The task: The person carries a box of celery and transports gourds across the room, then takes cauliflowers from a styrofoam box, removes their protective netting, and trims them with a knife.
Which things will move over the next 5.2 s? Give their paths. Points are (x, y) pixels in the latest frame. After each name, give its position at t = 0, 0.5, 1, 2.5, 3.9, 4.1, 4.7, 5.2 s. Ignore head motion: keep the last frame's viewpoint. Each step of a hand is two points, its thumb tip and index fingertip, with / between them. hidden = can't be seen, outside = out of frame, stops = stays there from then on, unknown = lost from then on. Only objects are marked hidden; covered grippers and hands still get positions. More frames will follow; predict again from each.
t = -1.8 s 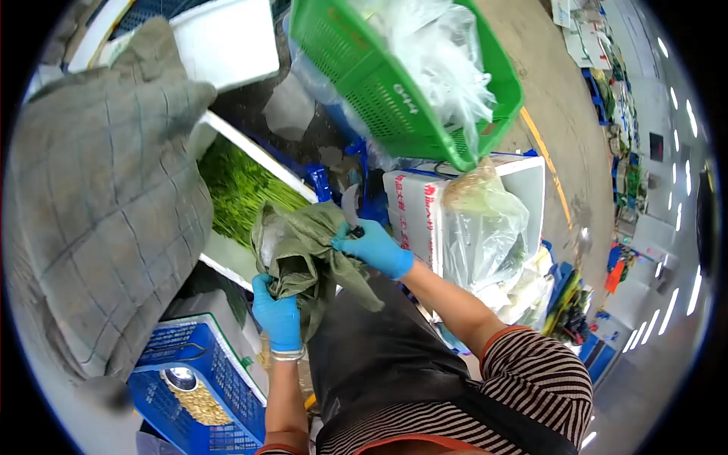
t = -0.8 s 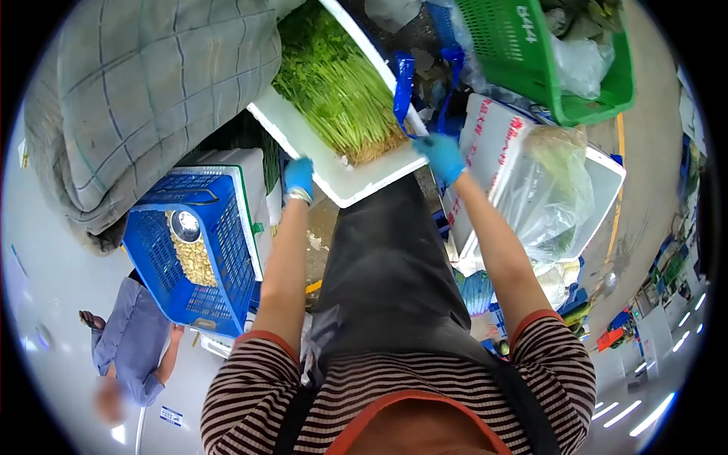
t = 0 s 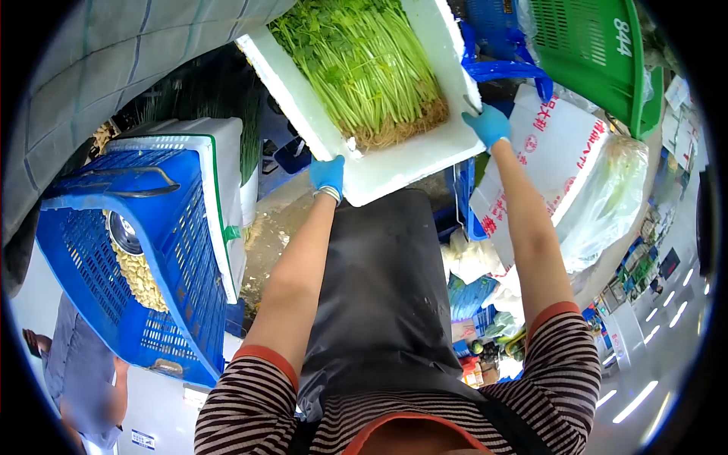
white styrofoam box of celery: (364, 82) (400, 165) (445, 366) (457, 415) (619, 307) (634, 294) (655, 267) (663, 257)
small curved knife: (472, 108) (511, 170) (530, 318) (439, 415) (570, 347) (589, 336) (626, 297) (644, 282)
left hand: (340, 155)/(331, 151) (323, 223)/(310, 219) (316, 370)/(300, 358) (376, 408)/(382, 394) (615, 272)/(616, 251) (636, 248)/(637, 232) (664, 232)/(664, 222) (672, 223)/(671, 217)
right hand: (461, 117)/(476, 110) (502, 195)/(513, 187) (510, 348)/(520, 331) (428, 419)/(435, 411) (567, 350)/(558, 350) (589, 337)/(579, 337) (629, 296)/(620, 298) (647, 279)/(640, 282)

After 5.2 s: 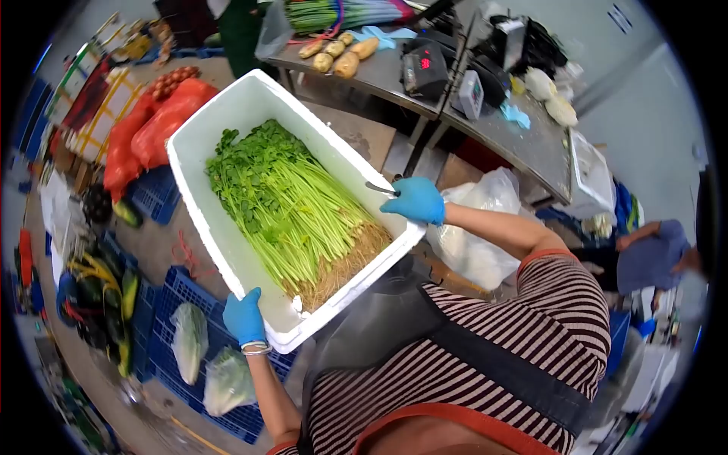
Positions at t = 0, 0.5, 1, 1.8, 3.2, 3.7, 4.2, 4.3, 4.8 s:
white styrofoam box of celery: (291, 210) (266, 139) (281, 105) (295, 79) (294, 109) (355, 171) (445, 272) (450, 269) (502, 225)
small curved knife: (382, 190) (335, 111) (358, 93) (387, 151) (376, 162) (413, 273) (443, 383) (454, 374) (479, 381)
left hand: (255, 291)/(246, 291) (223, 195)/(216, 200) (290, 176)/(287, 171) (251, 79)/(252, 69) (214, 72)/(215, 67) unknown
right hand: (385, 209)/(396, 201) (337, 125)/(350, 123) (360, 95)/(369, 92) (391, 146)/(388, 156) (364, 166)/(375, 176) unknown

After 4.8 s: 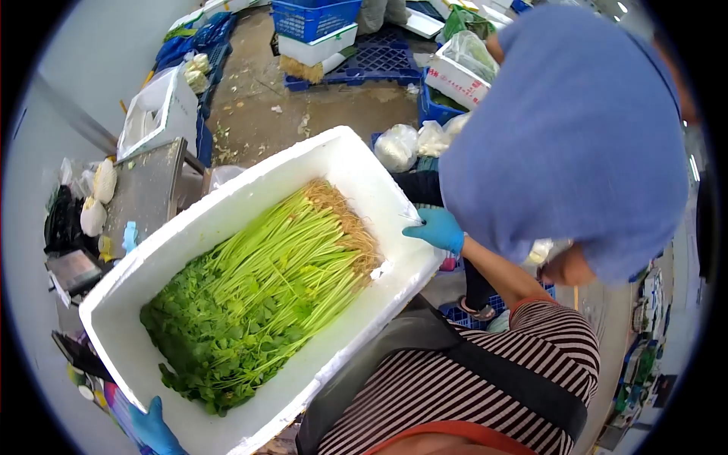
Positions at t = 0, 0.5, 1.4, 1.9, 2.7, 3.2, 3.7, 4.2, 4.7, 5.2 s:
white styrofoam box of celery: (262, 296) (275, 150) (318, 32) (319, 34) (382, 35) stops
small curved knife: (429, 183) (423, 145) (394, 4) outside outside hidden hidden hidden (169, 67) (148, 77)
left hand: (150, 401)/(138, 392) (144, 145)/(139, 137) (240, 14)/(236, 13) (250, 22)/(244, 24) (354, 38)/(352, 42) (342, 26)/(342, 32) (259, 34)/(259, 40) (220, 54)/(223, 60) (191, 79)/(192, 83) (140, 95)/(139, 98)
right hand: (407, 232)/(412, 221) (411, 149)/(422, 152) (386, 4)/(398, 10) outside outside (379, 18)/(382, 20) (304, 20)/(306, 23) (242, 32)/(245, 31) (169, 66)/(172, 70) (146, 82)/(147, 85)

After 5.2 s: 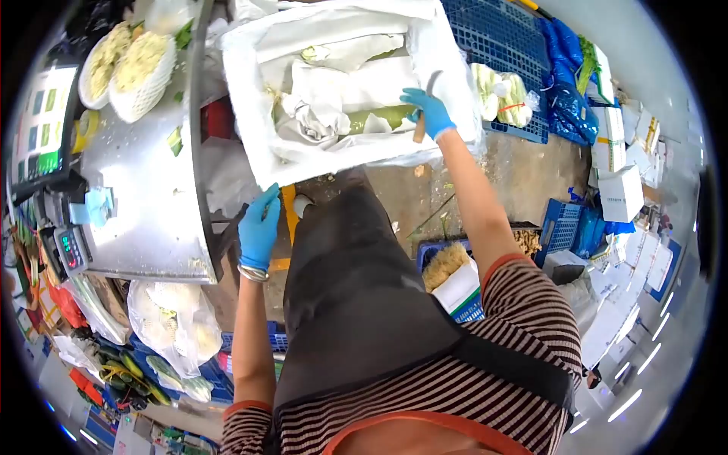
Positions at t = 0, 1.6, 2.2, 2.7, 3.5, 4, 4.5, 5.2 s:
small curved knife: (428, 100) hidden hidden hidden (384, 261) hidden hidden hidden
pale green gourd: (341, 52) (316, 68) (295, 61) (258, 194) (413, 341) (429, 346) (405, 362) (369, 399)
pale green gourd: (379, 118) (398, 102) (404, 102) (371, 105) (398, 272) (375, 359) (335, 414) (318, 427)
left hand: (274, 204)/(273, 189) (310, 81)/(298, 95) (307, 52)/(300, 51) (269, 256)/(256, 255) (423, 378)/(425, 381) (442, 386)/(444, 385) (407, 399)/(413, 398) (370, 431)/(374, 433)
right hand: (412, 97)/(402, 94) (392, 89)/(389, 99) (415, 86)/(422, 97) (401, 96)/(402, 84) (407, 259)/(404, 249) (379, 372)/(367, 371) (339, 419)/(333, 421) (319, 432)/(317, 435)

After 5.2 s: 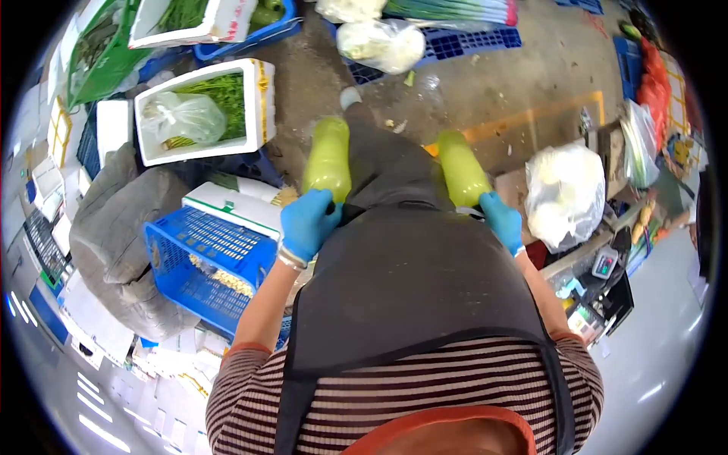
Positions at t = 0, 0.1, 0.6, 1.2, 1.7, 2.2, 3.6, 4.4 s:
pale green gourd: (328, 163) (318, 146) (274, 71) (266, 3) stops
pale green gourd: (463, 171) (456, 153) (431, 85) (334, 27) outside hidden hidden hidden
red-lettered foam box of chives: (191, 17) (191, 17) (191, 17) (191, 17) outside (194, 2) outside outside
clear plastic bag of greens: (185, 117) (185, 117) (185, 117) (185, 117) (185, 117) (185, 117) (183, 111) (149, 124)
left hand: (339, 204)/(326, 206) (317, 173)/(300, 173) (233, 46)/(216, 51) (248, 17)/(244, 24) (194, 15)/(197, 18) (197, 20)/(201, 22) (164, 98)/(158, 113) (72, 195)/(74, 191)
right hand: (475, 213)/(481, 207) (469, 198)/(477, 193) (455, 122)/(470, 117) (348, 38)/(366, 30) outside (238, 20)/(255, 15) (348, 136)/(353, 142) (315, 84)/(323, 90)

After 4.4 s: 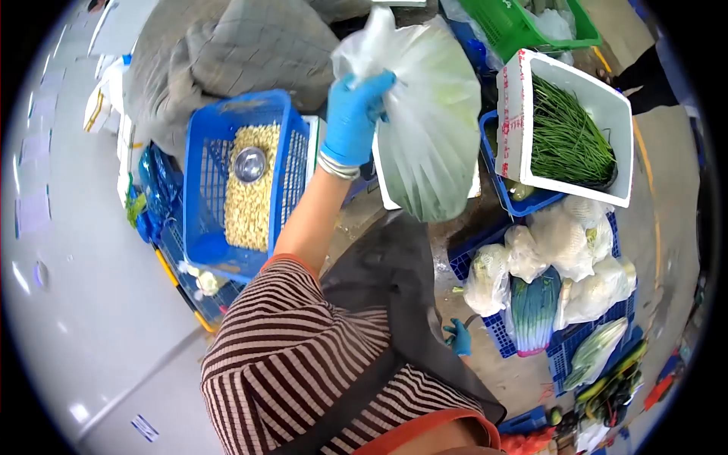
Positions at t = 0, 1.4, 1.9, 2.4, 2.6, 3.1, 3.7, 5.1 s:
small curved knife: (444, 325) hidden hidden hidden (273, 368) (257, 385) (237, 366) hidden
clear plastic bag of greens: (421, 119) (163, 82) (166, 76) hidden hidden hidden hidden hidden
left hand: (384, 77)/(386, 76) (100, 143)/(102, 138) (151, 145)/(149, 137) (404, 433)/(413, 430) (372, 449)/(380, 449) (321, 443)/(321, 443) (268, 407)/(272, 413) (269, 406)/(273, 410)
right hand: (457, 320)/(451, 319) (363, 362)/(364, 362) (338, 363)/(333, 361) (287, 383)/(284, 378) (277, 369)/(274, 363) (262, 389)/(264, 383) (240, 371)/(236, 363) (245, 368)/(244, 364)

